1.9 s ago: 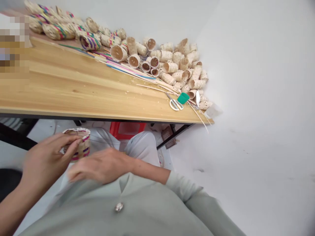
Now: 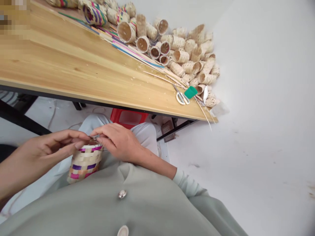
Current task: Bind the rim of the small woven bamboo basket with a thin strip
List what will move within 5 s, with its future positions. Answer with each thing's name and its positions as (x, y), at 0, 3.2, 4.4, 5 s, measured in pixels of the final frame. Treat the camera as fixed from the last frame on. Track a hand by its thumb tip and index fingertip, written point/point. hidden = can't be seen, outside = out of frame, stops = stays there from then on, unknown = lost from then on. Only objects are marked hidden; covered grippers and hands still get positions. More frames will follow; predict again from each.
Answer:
small woven bamboo basket with pink and purple bands: (86, 162) (93, 158) (102, 142) (102, 143)
thin binding strip: (97, 138) (93, 146) hidden hidden
left hand: (85, 144)/(85, 141) (79, 144)/(77, 137) (103, 136)/(91, 124) (98, 129)/(90, 125)
right hand: (95, 139)/(89, 138) (88, 144)/(92, 147) (105, 130)/(107, 126) (102, 131)/(105, 124)

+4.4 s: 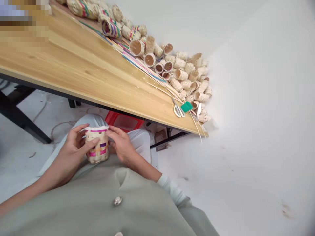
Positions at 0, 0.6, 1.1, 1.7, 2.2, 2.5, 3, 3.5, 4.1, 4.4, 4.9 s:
left hand: (102, 138)/(89, 124) (98, 131)/(89, 125) (98, 135)/(90, 128) (96, 139)/(90, 132) (98, 141)/(91, 134) (94, 139)/(91, 132) (85, 135)/(90, 131) (89, 137)/(90, 131) (97, 135)/(98, 128) (99, 139)/(97, 132) (95, 138)/(96, 132)
right hand: (104, 132)/(105, 129) (100, 133)/(105, 127) (99, 134)/(103, 128) (98, 141)/(100, 133) (99, 139)/(101, 134) (106, 133)/(105, 133) (103, 136)/(105, 131) (110, 136)/(110, 131) (100, 141)/(101, 146) (99, 142)/(100, 147) (97, 140)/(97, 145)

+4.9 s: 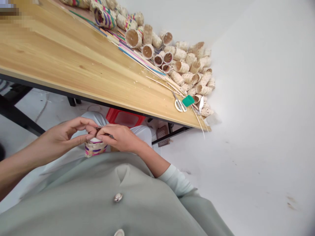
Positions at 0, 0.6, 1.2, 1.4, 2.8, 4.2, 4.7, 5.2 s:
small woven bamboo basket with pink and purple bands: (95, 145) (96, 145) (97, 142) (93, 153) (90, 157) (97, 148) (99, 149) (98, 160)
thin binding strip: hidden hidden hidden (108, 137) (109, 142) (120, 160) stops
left hand: (94, 135)/(95, 129) (95, 138)/(92, 141) (97, 132)/(95, 133) (95, 135)/(90, 137) (90, 138)/(85, 138) unknown
right hand: (96, 137)/(97, 143) (96, 143)/(96, 146) (98, 131)/(98, 135) (99, 127)/(98, 129) (104, 132)/(101, 137) (125, 142)/(106, 155) (123, 140)/(104, 155) (109, 145)/(103, 151)

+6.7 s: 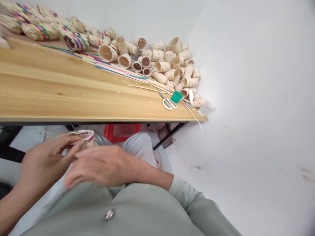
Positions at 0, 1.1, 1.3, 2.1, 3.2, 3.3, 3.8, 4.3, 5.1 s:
small woven bamboo basket with pink and purple bands: (84, 140) (74, 158) (86, 168) (90, 169) (94, 170) (94, 170) (94, 168) (76, 146) (85, 174)
thin binding strip: hidden (110, 146) (124, 154) (98, 154) (102, 163) (101, 162) (100, 157) (112, 152) (124, 147)
left hand: (78, 143)/(77, 145) (63, 152)/(64, 153) (80, 155)/(79, 157) (88, 159)/(87, 161) (91, 161)/(93, 164) (91, 160)/(93, 162) (91, 156)/(91, 159) (77, 145)/(78, 146) (75, 156)/(76, 160)
right hand: (74, 172)/(68, 175) (175, 157)/(172, 157) (152, 152)/(147, 150) (98, 149)/(94, 153) (95, 155)/(96, 162) (95, 155)/(96, 161) (94, 150)/(88, 150) (76, 179)/(72, 184) (153, 147)/(149, 145)

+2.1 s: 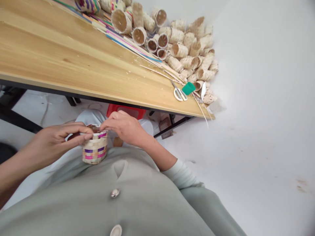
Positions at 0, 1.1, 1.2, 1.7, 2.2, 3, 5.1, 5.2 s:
small woven bamboo basket with pink and purple bands: (94, 146) (99, 147) (98, 148) (98, 145) (81, 121) (89, 150) (95, 154) (95, 154)
thin binding strip: (102, 132) (106, 142) (105, 141) (105, 136) (116, 133) (128, 130) (105, 146) (105, 145)
left hand: (94, 135)/(92, 137) (96, 138)/(97, 142) (96, 137)/(98, 139) (97, 133)/(95, 136) (83, 119)/(83, 121) (81, 130)/(80, 135) (94, 137)/(93, 141) (92, 137)/(94, 142)
right hand: (103, 127)/(99, 131) (100, 133)/(100, 140) (100, 133)/(100, 139) (99, 128)/(93, 127) (81, 153)/(77, 157) (156, 135)/(152, 133) (99, 133)/(98, 140) (99, 132)/(97, 139)

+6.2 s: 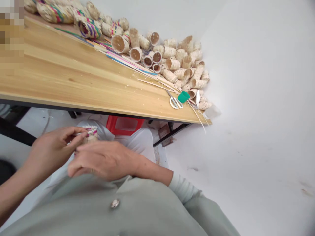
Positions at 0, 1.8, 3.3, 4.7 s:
small woven bamboo basket with pink and purple bands: (89, 137) (94, 158) (95, 161) (69, 130)
thin binding strip: hidden (98, 143) (104, 152) hidden
left hand: (86, 135)/(87, 136) (91, 145)/(89, 143) (89, 150)/(90, 155) (63, 124)/(65, 125)
right hand: (73, 168)/(67, 171) (97, 140)/(94, 141) (100, 142)/(97, 148) (101, 164)/(100, 165)

